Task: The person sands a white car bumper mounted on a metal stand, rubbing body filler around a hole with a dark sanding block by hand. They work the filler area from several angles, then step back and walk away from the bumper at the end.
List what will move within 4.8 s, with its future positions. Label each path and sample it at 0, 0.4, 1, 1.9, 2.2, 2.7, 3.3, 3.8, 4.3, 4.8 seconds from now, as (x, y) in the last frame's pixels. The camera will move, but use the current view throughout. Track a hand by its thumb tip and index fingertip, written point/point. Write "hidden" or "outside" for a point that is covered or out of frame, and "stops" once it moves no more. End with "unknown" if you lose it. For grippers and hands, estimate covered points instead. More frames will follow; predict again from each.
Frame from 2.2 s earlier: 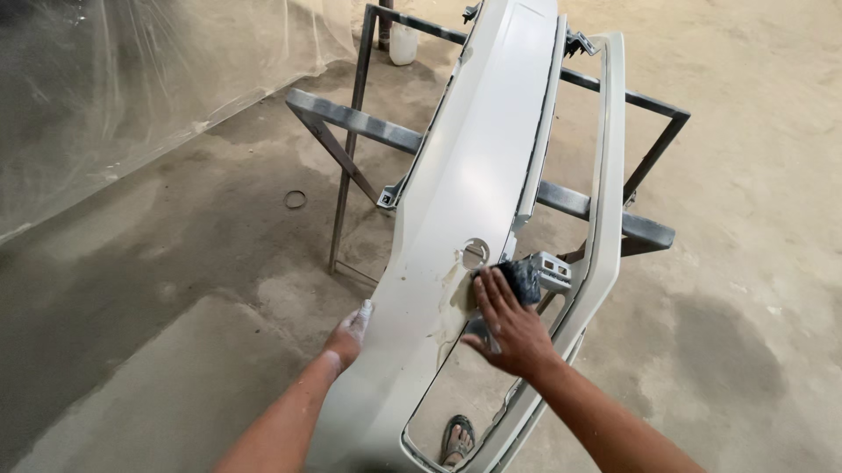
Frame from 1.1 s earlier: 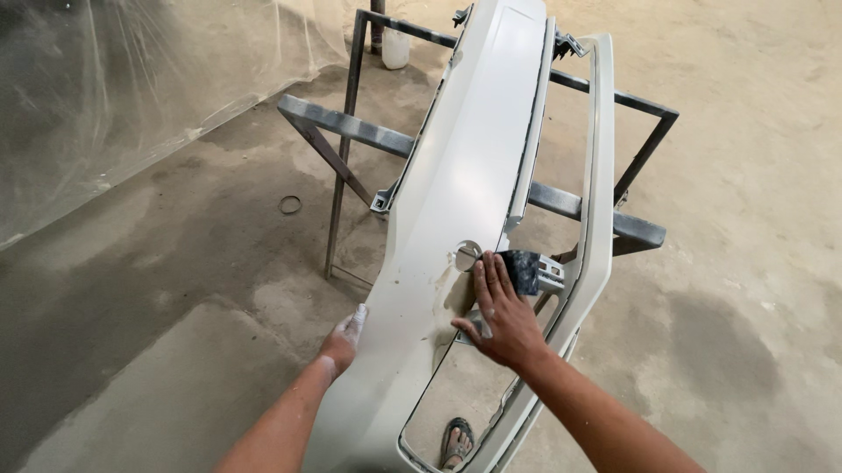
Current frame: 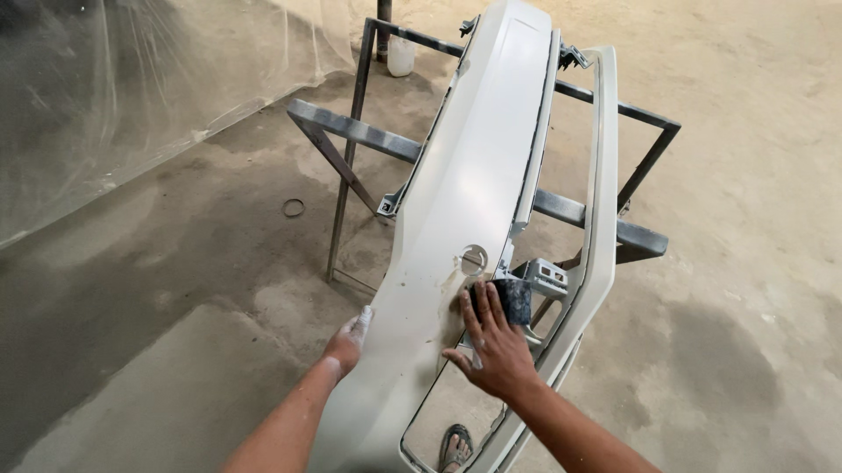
dark sanding block: (503, 302) (500, 306) (508, 287) (485, 325) (507, 286) (499, 289) (478, 316) (480, 313) (482, 317) (483, 309)
right hand: (448, 353)/(469, 297) (446, 358)/(461, 303) (450, 334)/(469, 277) (446, 388)/(458, 330) (452, 331)/(478, 274) (441, 340)/(467, 280) (438, 379)/(451, 320) (438, 377)/(450, 317) (446, 380)/(455, 324) (441, 370)/(452, 312)

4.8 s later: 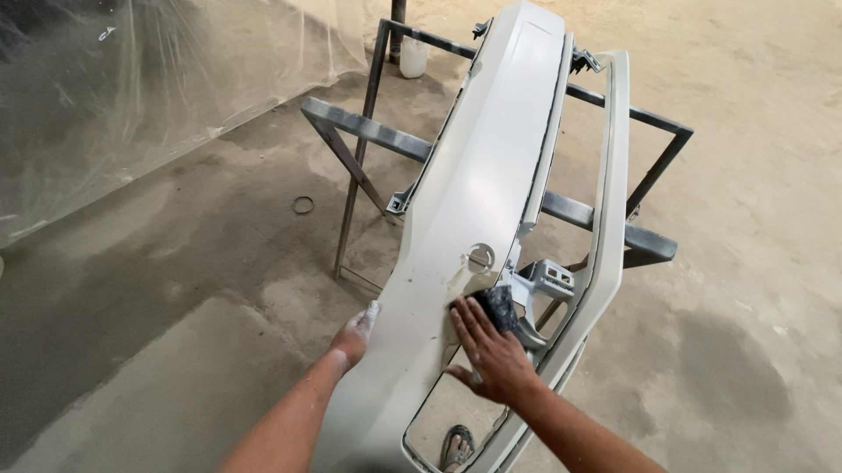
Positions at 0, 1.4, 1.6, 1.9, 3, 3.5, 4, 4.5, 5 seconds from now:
dark sanding block: (488, 309) (490, 305) (512, 281) (499, 312) (506, 287) (503, 284) (498, 286) (513, 279) (559, 285)
right hand: (445, 368)/(458, 312) (448, 362)/(461, 306) (455, 331)/(479, 274) (456, 368)/(470, 313) (454, 337)/(476, 280) (450, 335)/(473, 277) (447, 337)/(469, 281) (457, 323)/(484, 268) (484, 274)/(547, 240)

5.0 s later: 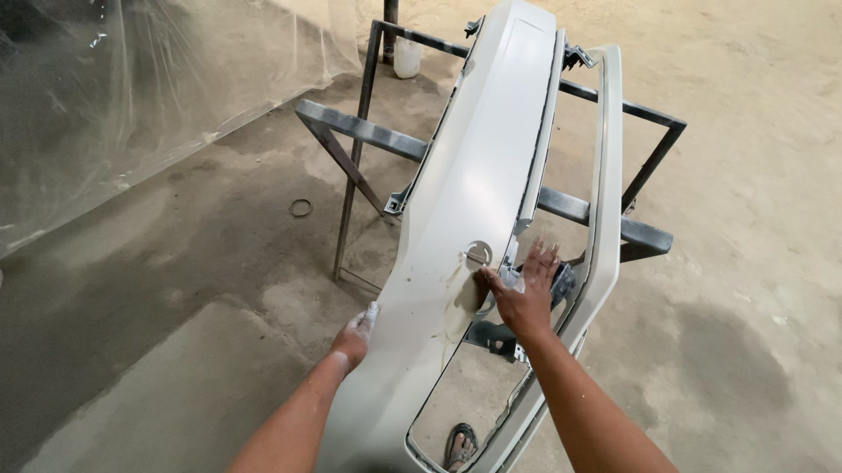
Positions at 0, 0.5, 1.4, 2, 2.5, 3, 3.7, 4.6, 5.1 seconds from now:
dark sanding block: (558, 281) (549, 309) (501, 288) (494, 296) (497, 289) (503, 283) (487, 304) (496, 296) (494, 299)
right hand: (483, 272)/(545, 236) (460, 313)/(531, 266) (451, 319)/(485, 268) (449, 348)/(467, 292) (451, 340)/(472, 284) (451, 333)/(476, 278) (438, 356)/(459, 300) (442, 349)/(469, 292) (441, 350)/(465, 294)

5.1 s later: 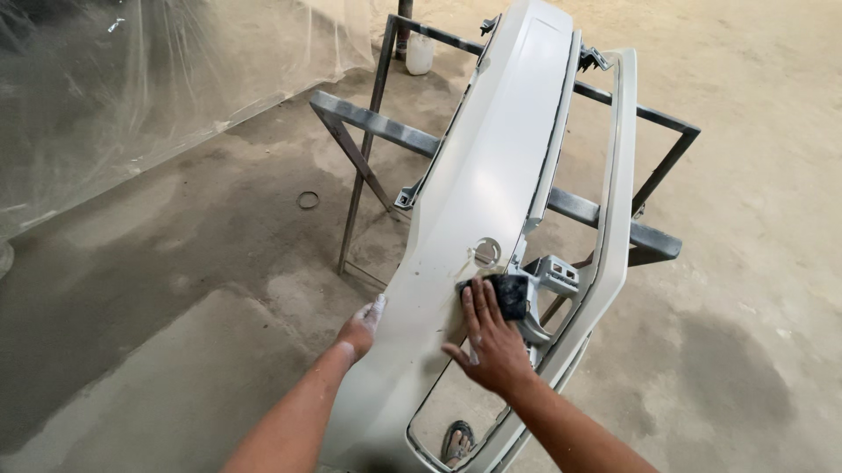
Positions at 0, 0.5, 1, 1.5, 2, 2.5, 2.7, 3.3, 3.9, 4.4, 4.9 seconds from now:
dark sanding block: (499, 297) (492, 304) (487, 310) (485, 319) (486, 323) (578, 271) (571, 285) (561, 307) (580, 277) (561, 293) (521, 277)
right hand: (444, 346)/(470, 291) (436, 351)/(462, 293) (440, 365)/(457, 309) (445, 377)/(459, 320) (442, 380)/(456, 322) (489, 268)/(557, 229) (484, 277)/(555, 240) (459, 319)/(536, 266) (491, 263)/(575, 225) (589, 286)/(594, 276) (522, 286)/(515, 273)

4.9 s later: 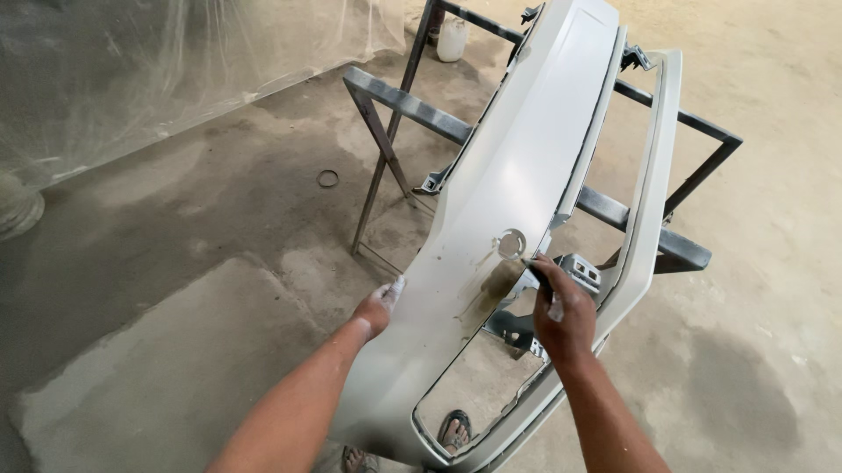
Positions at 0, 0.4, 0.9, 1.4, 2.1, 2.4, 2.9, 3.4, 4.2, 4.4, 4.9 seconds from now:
dark sanding block: (539, 273) (515, 295) (521, 284) (527, 281) (509, 295) (514, 291) (509, 297) (502, 303) (526, 275) (504, 299) (500, 299)
right hand: (539, 283)/(533, 269) (457, 330)/(492, 282) (464, 326)/(496, 269) (472, 326)/(502, 270) (466, 343)/(483, 288) (461, 338)/(487, 282) (460, 347)/(483, 289) (447, 347)/(473, 285) (467, 313)/(502, 262) (460, 349)/(477, 296) (457, 355)/(473, 298)

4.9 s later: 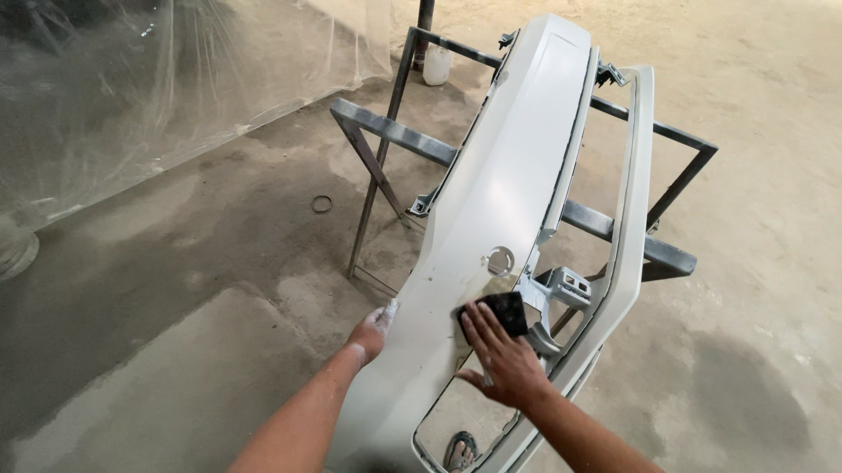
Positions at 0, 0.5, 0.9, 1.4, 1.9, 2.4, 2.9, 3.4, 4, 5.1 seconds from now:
dark sanding block: (496, 315) (501, 310) (498, 317) (501, 315) (497, 317) (510, 308) (513, 297) (518, 292) (515, 297) (484, 334)
right hand: (456, 374)/(469, 316) (466, 367)/(475, 312) (461, 375)/(471, 317) (467, 375)/(476, 321) (461, 374)/(469, 315) (469, 361)/(479, 305) (470, 349)/(484, 293) (473, 342)/(491, 290) (467, 345)/(489, 288) (450, 391)/(460, 326)

